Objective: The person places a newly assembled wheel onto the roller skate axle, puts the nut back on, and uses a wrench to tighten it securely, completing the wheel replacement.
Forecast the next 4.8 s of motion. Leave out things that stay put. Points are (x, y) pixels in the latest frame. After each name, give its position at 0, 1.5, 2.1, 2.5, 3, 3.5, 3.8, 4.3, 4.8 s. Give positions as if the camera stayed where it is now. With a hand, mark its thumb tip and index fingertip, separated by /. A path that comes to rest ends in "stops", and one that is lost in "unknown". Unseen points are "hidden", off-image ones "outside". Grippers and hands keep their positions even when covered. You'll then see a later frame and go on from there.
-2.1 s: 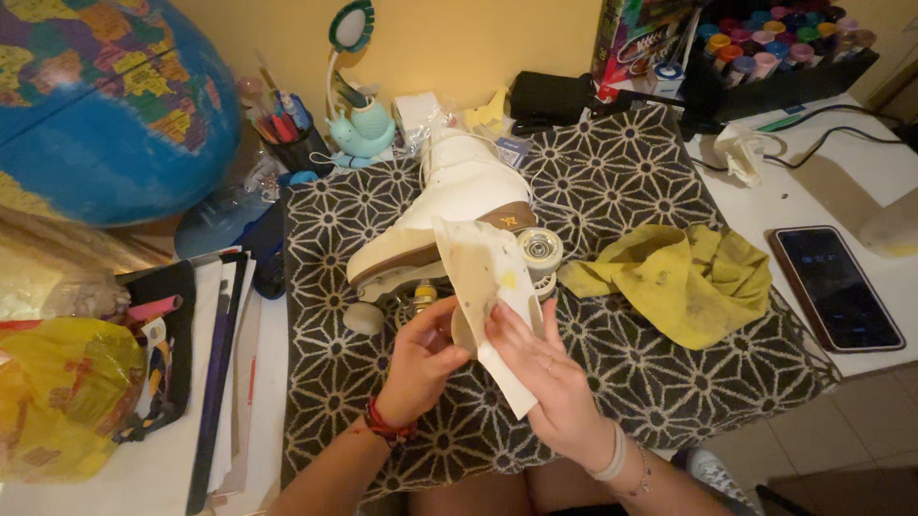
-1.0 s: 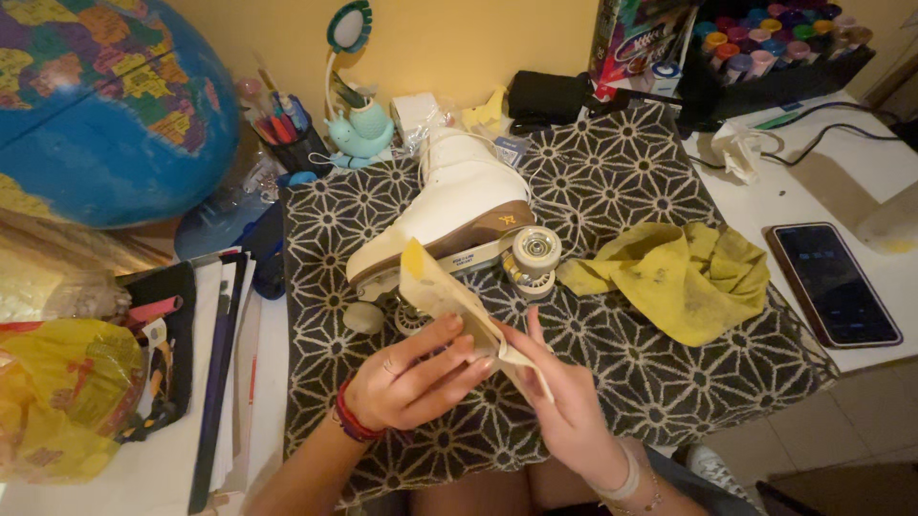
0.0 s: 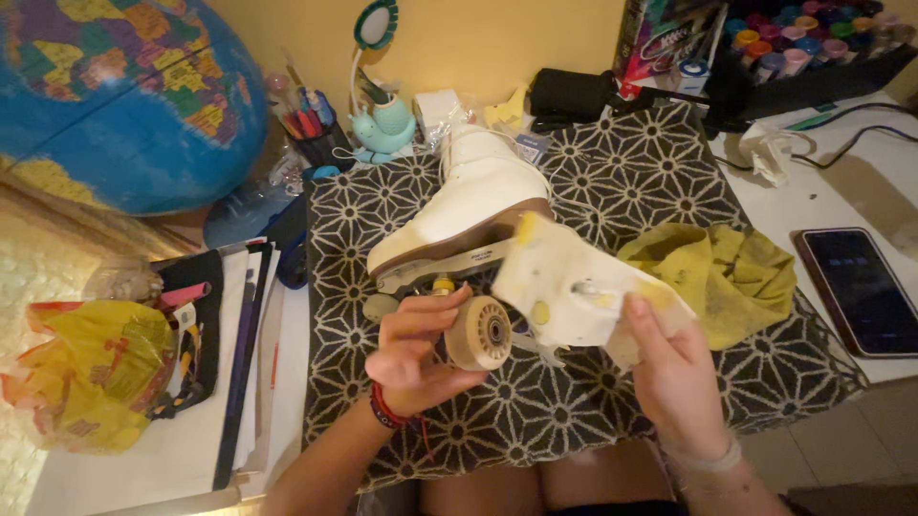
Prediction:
stained white paper towel: (581, 291) (603, 296) (620, 126) (635, 158) (489, 297) (516, 352) (499, 310) (424, 301) (425, 302)
cream and orange skate wheel: (479, 333) (504, 350) (467, 365) (449, 359) (442, 363) (435, 367) stops
left hand: (489, 378)/(422, 349) (510, 391)/(521, 393) (474, 391)/(480, 333) (480, 381)/(466, 337) (482, 333)/(472, 286) (481, 390)/(504, 365) (448, 412)/(473, 373) (392, 383)/(392, 356) (390, 382)/(388, 356)
right hand: (634, 300)/(616, 289) (649, 297)/(646, 257) (659, 135)/(646, 116) (666, 167)/(654, 153) (535, 307)/(521, 273) (567, 352)/(525, 332) (506, 313)/(507, 293) (422, 337)/(402, 308) (426, 290)/(432, 293)

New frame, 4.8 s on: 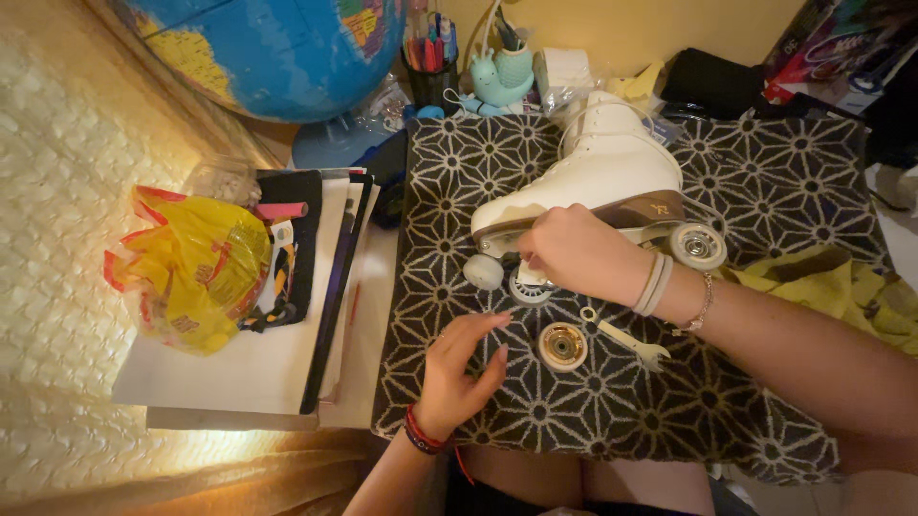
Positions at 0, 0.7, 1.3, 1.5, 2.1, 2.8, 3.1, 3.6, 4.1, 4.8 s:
stained white paper towel: (531, 271) (538, 254) (555, 211) (549, 240) (550, 253) (550, 267) (546, 266) (530, 286) (514, 307) (534, 319)
left hand: (503, 348)/(506, 321) (497, 340)/(502, 317) (495, 338)/(500, 314) (494, 331)/(498, 314) (490, 319)/(488, 300) (506, 318)/(506, 298) (527, 307)/(535, 283) (500, 281)/(474, 236) (497, 285)/(471, 240) (526, 319)/(533, 297)
right hand: (535, 259)/(541, 264) (551, 248)/(527, 239) (554, 201)/(555, 196) (557, 236)/(548, 226) (521, 248)/(539, 257) (568, 271)/(559, 264) (558, 279)/(547, 273) (540, 276)/(538, 276) (523, 312)/(512, 308) (556, 329)/(560, 318)

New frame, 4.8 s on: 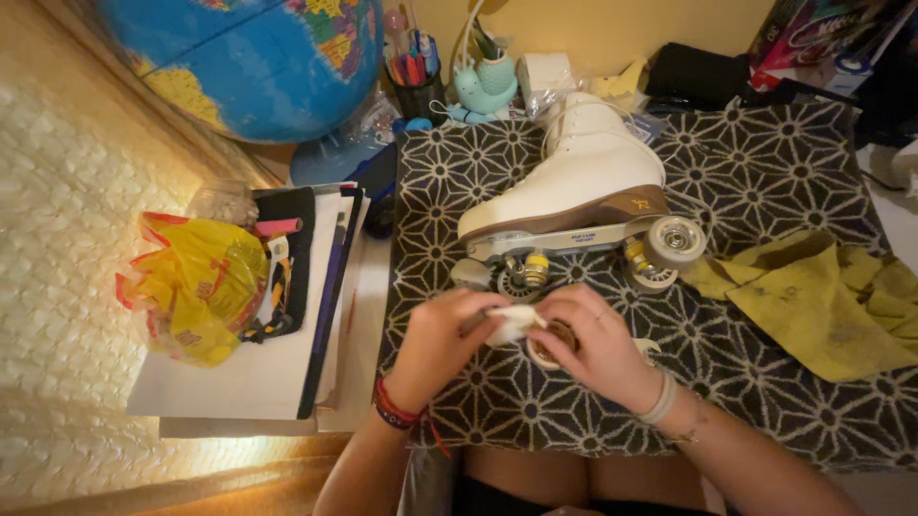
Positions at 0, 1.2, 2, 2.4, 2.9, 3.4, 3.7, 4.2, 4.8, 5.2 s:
stained white paper towel: (514, 321) (509, 259) (525, 300) (499, 232) (573, 256) (760, 154) (721, 158) (705, 178) stops
left hand: (505, 321)/(510, 300) (502, 281)/(514, 265) (503, 325)/(517, 294) (476, 263)/(489, 245) (556, 264)/(553, 233) (538, 289)/(504, 227) (512, 349)/(495, 302) (563, 383)/(567, 303) (570, 318)/(578, 289) (568, 296)/(573, 296)
right hand: (536, 330)/(539, 319) (554, 301)/(549, 263) (597, 310)/(583, 282) (584, 314)/(576, 292) (589, 312)/(613, 232) (759, 161)/(836, 118) (731, 150)/(775, 138) (729, 166)/(769, 155) (741, 187)/(759, 188) (701, 178)/(716, 185)

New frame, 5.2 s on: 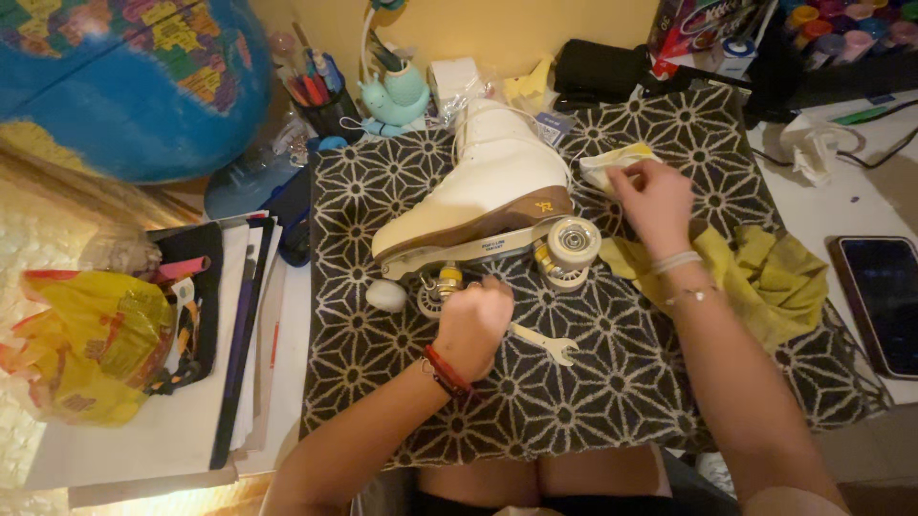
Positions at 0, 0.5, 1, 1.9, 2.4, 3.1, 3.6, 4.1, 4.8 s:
stained white paper towel: (617, 166) (622, 152) (662, 205) (717, 298) (679, 338) (661, 334) (642, 337) (629, 346) (612, 350)
small metal axle nut: hidden hidden (552, 297) (704, 307) hidden hidden hidden (630, 329) hidden
left hand: (491, 303)/(497, 302) (508, 296)/(504, 298) (544, 302)/(553, 285) (692, 307)/(703, 291) (653, 360)/(682, 346) (635, 361)/(641, 339) (642, 338)/(650, 332) (632, 331)/(634, 324) (629, 340)/(613, 340)
right hand: (610, 171)/(626, 175) (615, 174)/(618, 173) (657, 223)/(673, 203) (773, 313)/(731, 299) (662, 348)/(653, 320) (679, 345)/(673, 337) (660, 331)/(653, 341) (644, 320)/(632, 330) (625, 331)/(617, 342)

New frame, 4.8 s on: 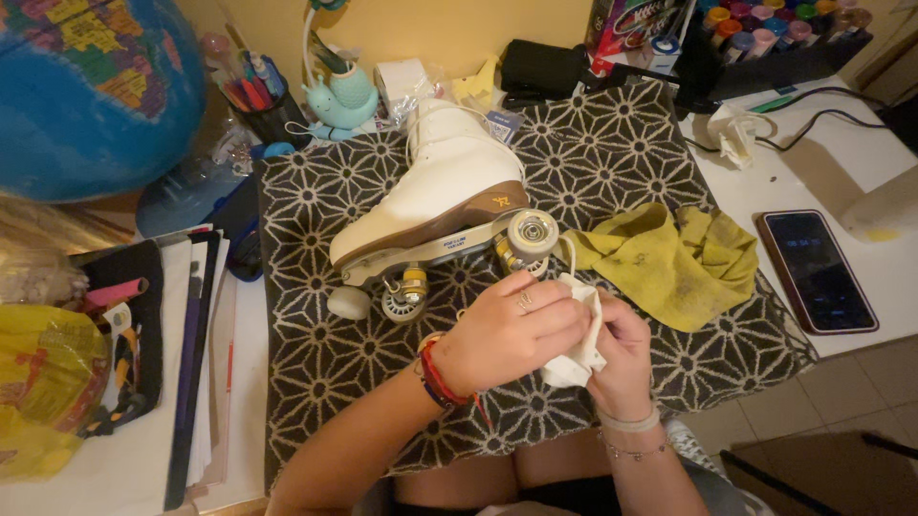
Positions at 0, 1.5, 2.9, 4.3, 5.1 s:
stained white paper towel: (577, 335) (593, 293) (612, 258) (605, 161) (605, 161)
small metal axle nut: hidden (586, 306) hidden hidden (358, 287)
left hand: (594, 322)/(579, 324) (586, 311)/(590, 293) (547, 300)/(560, 289) (397, 352)/(392, 354) (363, 294)/(358, 279)
right hand: (587, 316)/(581, 327) (595, 311)/(603, 295) (624, 266)/(642, 240) (643, 172)/(648, 130) (483, 299)/(472, 292)

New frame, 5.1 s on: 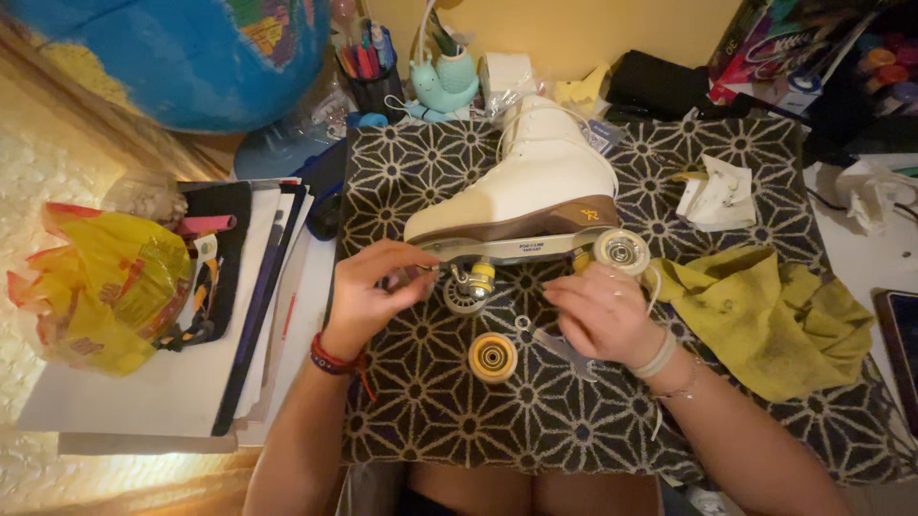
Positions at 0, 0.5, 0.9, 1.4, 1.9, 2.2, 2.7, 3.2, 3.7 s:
cream and orange skate wheel: (492, 357) (492, 357) (492, 357) (492, 357) (492, 357) (488, 356) (485, 323) (454, 258) (452, 259)
small metal axle nut: (435, 268) (462, 266) (462, 266) (459, 268) (458, 276) hidden hidden hidden hidden
left hand: (437, 276)/(436, 260) (459, 270)/(461, 257) (457, 267)/(460, 254) (460, 273)/(461, 255) (455, 271)/(449, 244) (456, 265)/(459, 252) (389, 232)/(387, 222) (383, 227)/(384, 220) (405, 238)/(401, 229)
right hand: (556, 309)/(545, 298) (513, 319)/(494, 311) (511, 317)/(495, 312) (509, 310)/(493, 305) (475, 290)/(474, 283) (492, 404)/(477, 334) (485, 358)/(470, 296) (449, 296)/(443, 229) (446, 293)/(439, 232)

